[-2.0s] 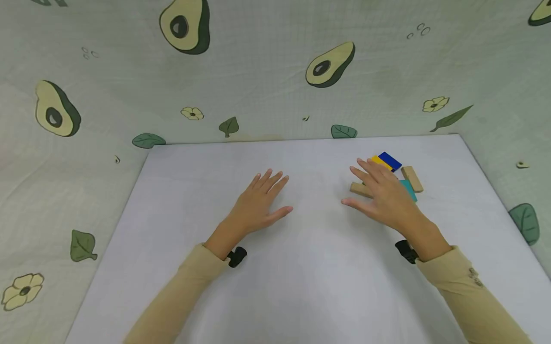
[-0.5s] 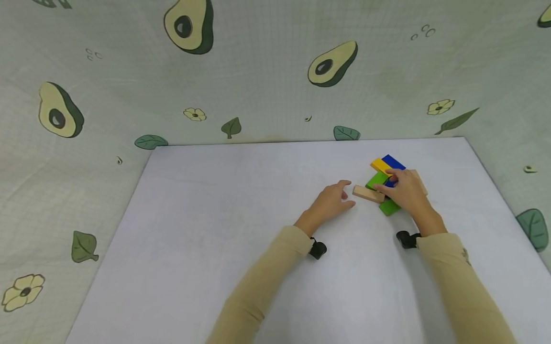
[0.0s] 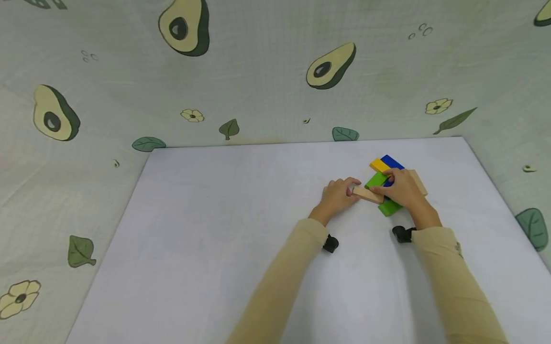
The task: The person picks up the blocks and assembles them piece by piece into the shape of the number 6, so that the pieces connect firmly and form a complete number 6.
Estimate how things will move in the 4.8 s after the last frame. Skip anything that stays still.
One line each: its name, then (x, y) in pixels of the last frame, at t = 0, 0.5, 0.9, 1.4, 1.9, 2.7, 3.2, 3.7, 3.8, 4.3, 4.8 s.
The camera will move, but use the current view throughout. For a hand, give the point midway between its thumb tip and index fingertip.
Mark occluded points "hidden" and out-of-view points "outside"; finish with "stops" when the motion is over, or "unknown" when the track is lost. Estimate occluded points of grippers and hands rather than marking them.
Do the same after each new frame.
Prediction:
plain wooden block: (368, 195) (368, 194) (368, 194) (356, 191) (319, 186) (279, 185) (277, 187) (279, 187) (280, 188) (281, 184) (281, 182)
green block: (376, 182) (376, 180) (376, 180) (372, 177) (353, 174) (316, 173) (302, 171) (302, 167) (301, 169) (296, 167) (295, 164)
left hand: (364, 191) (365, 193) (364, 194) (352, 193) (315, 191) (275, 191) (272, 197) (277, 188) (278, 188) (278, 184) (279, 181)
right hand: (382, 180) (384, 180) (383, 180) (380, 179) (360, 175) (322, 173) (305, 172) (307, 166) (308, 166) (306, 166) (305, 163)

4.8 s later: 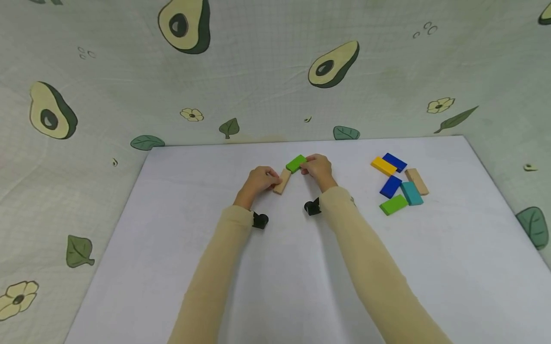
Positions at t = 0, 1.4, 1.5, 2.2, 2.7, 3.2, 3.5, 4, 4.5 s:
right hand: (305, 162) (315, 156) (320, 156) (372, 177) (411, 193) (429, 201) (427, 204) stops

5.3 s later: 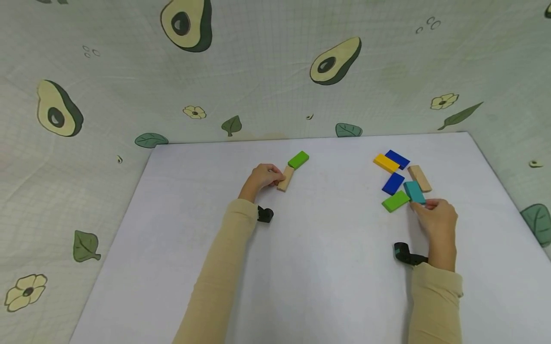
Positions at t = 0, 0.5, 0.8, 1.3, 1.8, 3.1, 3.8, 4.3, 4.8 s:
teal block: (415, 193) (425, 193) (419, 187) (375, 192) (344, 205) (303, 215) (284, 206) stops
right hand: (428, 205) (439, 198) (435, 191) (394, 194) (359, 206) (310, 222) (291, 212) stops

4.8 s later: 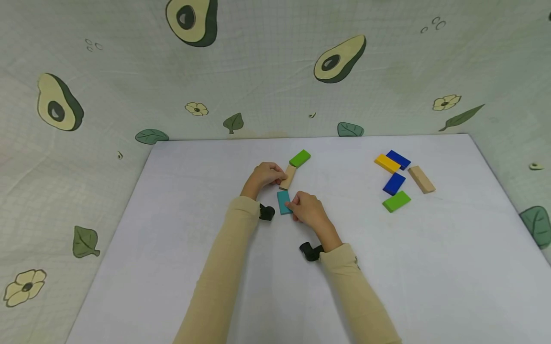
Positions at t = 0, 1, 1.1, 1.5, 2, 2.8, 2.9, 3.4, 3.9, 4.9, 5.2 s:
left hand: (286, 177) (286, 178) (286, 178) (285, 177) (285, 176) (279, 185) (279, 189) (281, 199) stops
right hand: (291, 208) (293, 209) (293, 209) (293, 209) (295, 206) (377, 181) (387, 179) (402, 179) (403, 181) (403, 179) (395, 179)

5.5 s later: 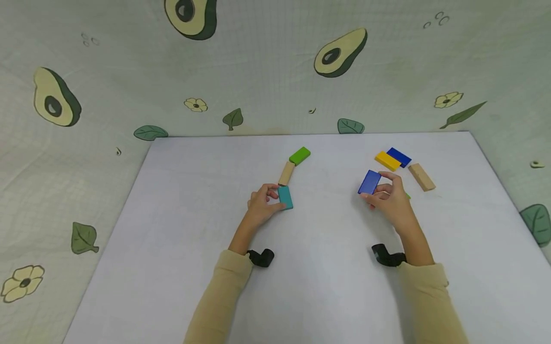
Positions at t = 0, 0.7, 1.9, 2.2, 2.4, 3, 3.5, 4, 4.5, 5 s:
dark blue block: (369, 183) (324, 211) (295, 222) stops
left hand: (283, 196) (283, 197) (283, 196) (283, 196) (282, 196) (282, 197) (282, 196) (280, 195) (279, 203) (283, 218)
right hand: (377, 182) (329, 208) (302, 222) (301, 221) (299, 221) (300, 222) (306, 215) (347, 191) (414, 179) (438, 184)

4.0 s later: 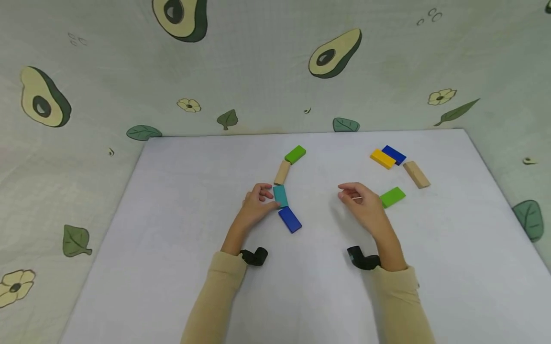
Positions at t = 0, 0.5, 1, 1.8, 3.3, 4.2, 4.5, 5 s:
plain wooden block: (417, 174) (417, 174) (417, 174) (416, 174) (416, 178) (355, 196) (339, 210) (323, 224)
left hand: (276, 196) (276, 204) (280, 220) (286, 223) stops
right hand: (344, 191) (409, 178) (432, 182) (432, 186) (432, 187) (374, 200) (358, 210) (339, 225)

